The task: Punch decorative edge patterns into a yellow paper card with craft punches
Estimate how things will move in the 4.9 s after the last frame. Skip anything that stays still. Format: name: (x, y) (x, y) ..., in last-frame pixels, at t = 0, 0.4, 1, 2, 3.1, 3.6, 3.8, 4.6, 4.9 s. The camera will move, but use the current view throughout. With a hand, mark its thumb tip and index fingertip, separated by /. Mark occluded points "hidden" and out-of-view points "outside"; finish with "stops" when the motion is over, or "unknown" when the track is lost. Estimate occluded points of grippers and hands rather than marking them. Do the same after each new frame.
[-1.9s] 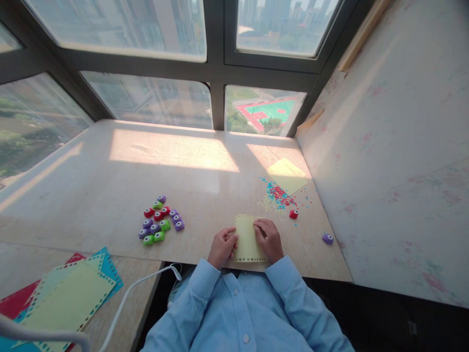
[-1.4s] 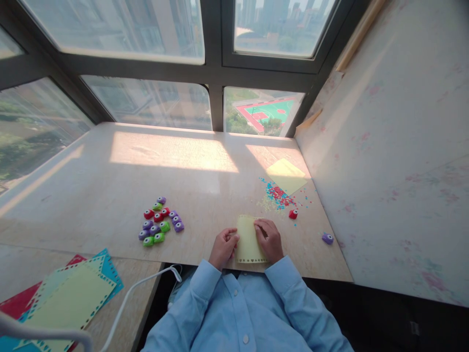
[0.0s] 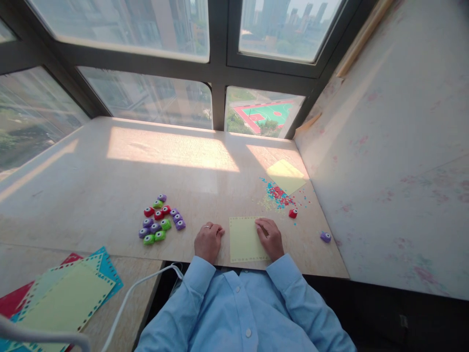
left hand: (221, 231)/(221, 233) (220, 230)/(221, 233) (222, 232)/(222, 234) (216, 229)/(214, 233) (219, 233)/(220, 236) (215, 223)/(215, 229) (219, 226)/(218, 230) (231, 228)/(230, 226) (234, 232)/(233, 230)
right hand: (259, 226)/(254, 223) (260, 226)/(256, 223) (268, 233)/(263, 230) (271, 231)/(266, 228) (270, 232)/(266, 228) (271, 232)/(266, 229) (271, 232)/(267, 229) (256, 232)/(251, 227) (239, 232)/(235, 232)

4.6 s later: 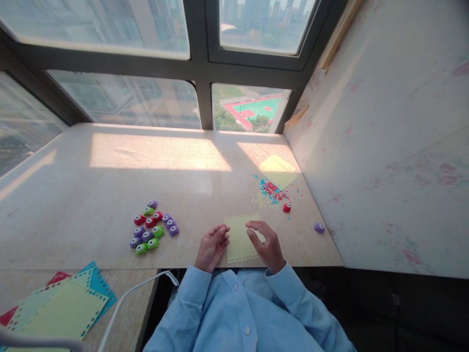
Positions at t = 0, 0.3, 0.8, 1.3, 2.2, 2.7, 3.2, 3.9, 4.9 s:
left hand: (226, 229)/(225, 227) (229, 233)/(229, 230) (237, 236)/(235, 234) (237, 235)/(235, 234) (238, 238)/(236, 236) (231, 237)/(235, 234) (239, 239)/(243, 232) (243, 242)/(246, 232) (255, 240)/(246, 224)
right hand: (250, 230)/(246, 226) (234, 232)/(230, 232) (237, 235)/(234, 238) (275, 209)/(275, 207) (293, 215)/(290, 215) (292, 216)/(290, 212) (287, 218)/(284, 213) (278, 223)/(280, 208) (284, 212)/(284, 205)

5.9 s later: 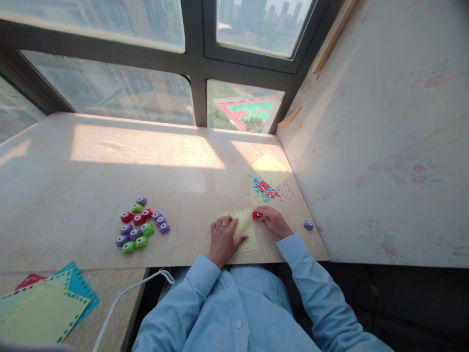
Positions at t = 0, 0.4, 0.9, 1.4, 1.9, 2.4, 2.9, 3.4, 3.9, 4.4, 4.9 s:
right hand: (262, 217)/(253, 212) (263, 217)/(253, 212) (259, 216)/(251, 211) (258, 223)/(254, 216) (256, 224)/(254, 219) (257, 226)/(255, 221) (256, 226)/(255, 223) (260, 225)/(256, 222) (258, 225)/(257, 221) (253, 216)/(258, 223) (253, 217)/(257, 220)

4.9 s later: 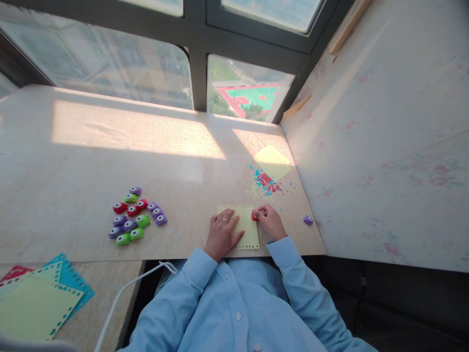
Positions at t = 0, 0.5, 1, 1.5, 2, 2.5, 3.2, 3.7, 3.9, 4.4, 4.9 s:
red craft punch: (255, 215) (254, 215) (254, 215) (255, 216) (256, 216) (260, 215) (276, 208) (269, 209) (278, 211) (272, 209) (258, 221)
right hand: (253, 211)/(257, 213) (254, 212)/(258, 213) (253, 212)/(255, 216) (254, 211)/(259, 212) (253, 209)/(258, 211) (262, 208)/(260, 215) (274, 208)/(275, 204) (270, 212)/(270, 204) (278, 210)/(278, 206) (270, 213)/(271, 206) (260, 226)/(257, 214)

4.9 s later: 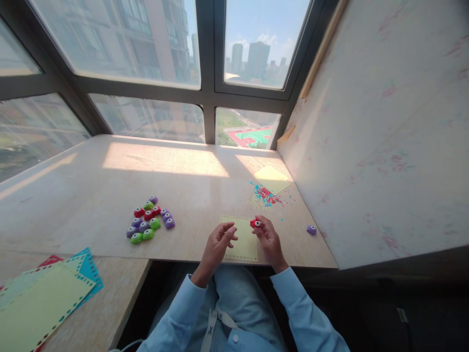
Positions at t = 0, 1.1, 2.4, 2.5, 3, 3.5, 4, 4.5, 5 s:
red craft punch: (256, 223) (201, 225) (210, 224) (210, 224) (210, 224) (210, 224) (214, 224) stops
left hand: (232, 228)/(234, 225) (208, 228)/(201, 223) (244, 262)/(242, 251) (243, 259)/(241, 250) (244, 263)/(241, 252) (209, 228)/(211, 219) (211, 226)/(215, 221) stops
right hand: (257, 227)/(255, 217) (249, 244)/(246, 232) (265, 244)/(264, 237) (267, 244)/(267, 236) (252, 230)/(249, 231) (253, 228)/(252, 231) (250, 223)/(248, 226) stops

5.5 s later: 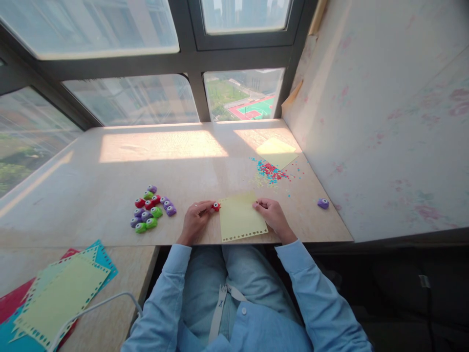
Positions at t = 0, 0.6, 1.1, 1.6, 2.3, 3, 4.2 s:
left hand: (213, 209)/(216, 204) (213, 209)/(217, 205) (215, 209)/(218, 205) (218, 214)/(219, 210) (217, 214)/(218, 209) (216, 213)/(218, 208) (208, 200)/(209, 206)

